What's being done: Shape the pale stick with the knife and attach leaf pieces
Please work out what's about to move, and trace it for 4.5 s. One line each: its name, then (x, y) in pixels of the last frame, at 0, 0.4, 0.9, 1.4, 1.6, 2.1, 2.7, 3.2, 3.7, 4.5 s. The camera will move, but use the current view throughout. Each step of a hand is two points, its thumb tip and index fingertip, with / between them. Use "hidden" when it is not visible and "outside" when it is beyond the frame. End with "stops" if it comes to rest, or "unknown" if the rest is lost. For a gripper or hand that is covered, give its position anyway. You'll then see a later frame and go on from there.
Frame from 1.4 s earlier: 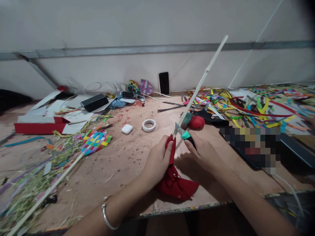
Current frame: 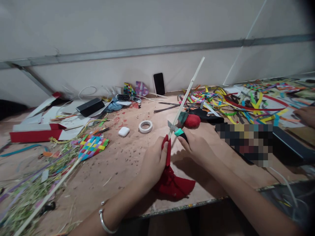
long pale bamboo stick: (185, 98) (186, 102) (188, 97) (190, 100) (188, 100) (170, 97) (146, 121) (130, 117) (139, 110) (177, 86)
green and black utility knife: (182, 135) (190, 131) (186, 136) (188, 136) (186, 135) (171, 129) (165, 114) (144, 148) (155, 141) (177, 130)
red cloth: (171, 179) (172, 182) (170, 180) (171, 181) (171, 180) (157, 174) (127, 216) (119, 226) (119, 214) (160, 163)
left hand: (167, 143)/(169, 143) (168, 144)/(170, 149) (168, 142)/(169, 147) (169, 144)/(169, 149) (168, 144)/(169, 147) (153, 137)/(156, 136) (120, 168)/(130, 163) (111, 174)/(123, 165) (121, 164)/(133, 157) (160, 133)/(163, 130)
right hand: (177, 138)/(179, 135) (188, 132)/(188, 132) (184, 138)/(182, 135) (185, 138)/(183, 134) (183, 137)/(183, 134) (167, 132)/(172, 130) (160, 119)/(164, 121) (137, 154)/(144, 149) (151, 142)/(158, 140) (174, 131)/(175, 129)

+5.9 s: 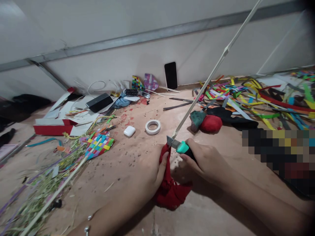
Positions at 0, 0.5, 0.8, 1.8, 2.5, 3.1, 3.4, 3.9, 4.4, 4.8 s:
long pale bamboo stick: (208, 80) (208, 80) (190, 100) (191, 96) (181, 96) (190, 98) (177, 92) (199, 84) (198, 87) (202, 96)
green and black utility knife: (188, 152) (188, 150) (186, 148) (184, 147) (184, 148) (183, 146) (186, 146) (188, 150) (188, 150) (215, 119)
red cloth: (170, 187) (168, 186) (169, 187) (166, 190) (169, 190) (164, 189) (157, 183) (162, 184) (163, 185) (176, 201)
left hand: (166, 155)/(170, 153) (166, 154)/(168, 152) (165, 154)/(168, 152) (162, 149)/(167, 151) (164, 157)/(169, 150) (161, 148)/(164, 148) (151, 142)/(155, 139) (161, 153)/(165, 154) (161, 152)/(167, 152) (170, 174)/(173, 164)
right hand: (181, 156)/(186, 150) (180, 153)/(186, 152) (179, 150)/(183, 148) (177, 149)/(181, 146) (177, 149)/(183, 148) (175, 149)/(181, 145) (179, 148)/(187, 146) (179, 155)/(184, 146) (179, 154)/(184, 147) (202, 126)/(207, 129)

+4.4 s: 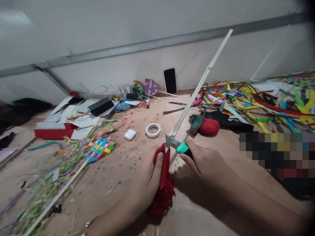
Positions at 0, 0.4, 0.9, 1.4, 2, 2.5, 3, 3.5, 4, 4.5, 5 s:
long pale bamboo stick: (196, 92) (199, 101) (199, 101) (195, 106) (193, 104) (208, 62) (203, 87) (199, 93) (191, 96) (202, 96) (193, 87)
green and black utility knife: (188, 152) (212, 122) (205, 133) (212, 130) (209, 133) (203, 142) (203, 143) (202, 144) (209, 143) (202, 151) (209, 154)
red cloth: (164, 187) (177, 201) (168, 193) (157, 139) (163, 141) (184, 175) (183, 178) (185, 184) (179, 188) (182, 195) (181, 192)
left hand: (162, 154)/(168, 155) (171, 175)/(173, 166) (168, 155)/(169, 159) (174, 122)/(172, 113) (175, 119)/(170, 121) (193, 140)/(187, 138) (188, 143)/(186, 148) (189, 144)/(191, 147) (180, 148)/(182, 151) (184, 151)/(186, 157) (181, 152)/(183, 160)
right hand: (179, 156)/(184, 150) (200, 129)/(206, 133) (199, 133)/(202, 138) (208, 131)/(210, 136) (207, 134)/(206, 135) (199, 145)/(198, 140) (198, 145)/(198, 138) (196, 146)/(197, 140) (201, 146)/(203, 142) (197, 153)/(200, 149) (200, 156)/(202, 153)

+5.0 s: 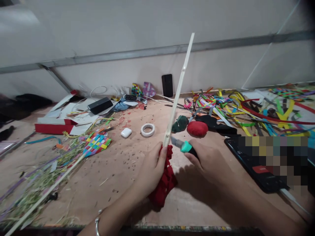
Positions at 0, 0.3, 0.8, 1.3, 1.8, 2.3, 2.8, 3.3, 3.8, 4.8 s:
long pale bamboo stick: (178, 92) (192, 88) (194, 95) (201, 90) (196, 75) (198, 90) (202, 90) (195, 89) (203, 91) (207, 90)
green and black utility knife: (192, 151) (189, 152) (191, 152) (191, 153) (202, 141) (191, 155) stops
red cloth: (165, 182) (166, 183) (167, 184) (167, 181) (164, 182) (165, 182) (168, 178) (165, 180) (169, 180) (170, 176)
left hand: (168, 148)/(170, 155) (172, 152)/(171, 160) (171, 153)/(172, 162) (171, 156)/(170, 161) (166, 157)/(166, 166) (170, 156)/(169, 165) (171, 157)/(170, 166) (168, 154)/(167, 163) (171, 158)/(170, 165) (171, 159)/(169, 164)
right hand: (184, 152)/(188, 150) (182, 154)/(188, 152) (183, 154)/(190, 152) (184, 155)/(189, 152) (196, 142)/(201, 141) (183, 158)/(189, 156) (184, 158)/(191, 157) (185, 157)/(191, 156) (184, 158)/(189, 155) (185, 157)/(190, 153)

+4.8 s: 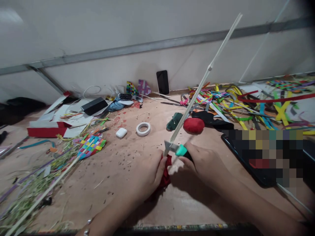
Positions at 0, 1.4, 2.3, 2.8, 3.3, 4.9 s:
long pale bamboo stick: (201, 86) (192, 89) (192, 94) (184, 97) (189, 108) (194, 112)
red cloth: (165, 177) (162, 183) (161, 186) (158, 188) (146, 190) (147, 190)
left hand: (165, 159)/(164, 163) (164, 156)/(165, 164) (165, 157)/(163, 166) (167, 157)/(168, 165) (161, 156)/(162, 163) (162, 158)/(158, 169)

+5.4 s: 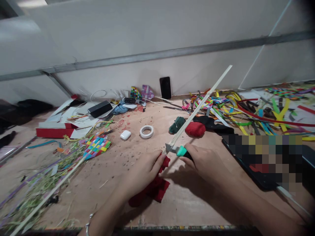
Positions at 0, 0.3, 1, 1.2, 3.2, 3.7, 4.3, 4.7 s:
long pale bamboo stick: (196, 111) (199, 114) (201, 117) (196, 116) (175, 111) (177, 111) (168, 101) (166, 90)
green and black utility knife: (188, 154) (188, 155) (192, 155) (191, 156) (192, 160) stops
crumpled dark green sandpaper: (177, 125) (177, 125) (177, 125) (177, 125) (177, 125) (177, 125) (177, 127) (186, 121)
left hand: (166, 155)/(164, 165) (166, 157)/(164, 166) (165, 158)/(162, 167) (166, 160)/(162, 171) (161, 149)/(161, 158) (162, 151)/(161, 160) (159, 146)/(161, 154) (159, 147)/(161, 156)
right hand: (180, 157)/(186, 155) (182, 159)/(189, 156) (185, 159)/(194, 155) (185, 158)/(191, 155) unknown

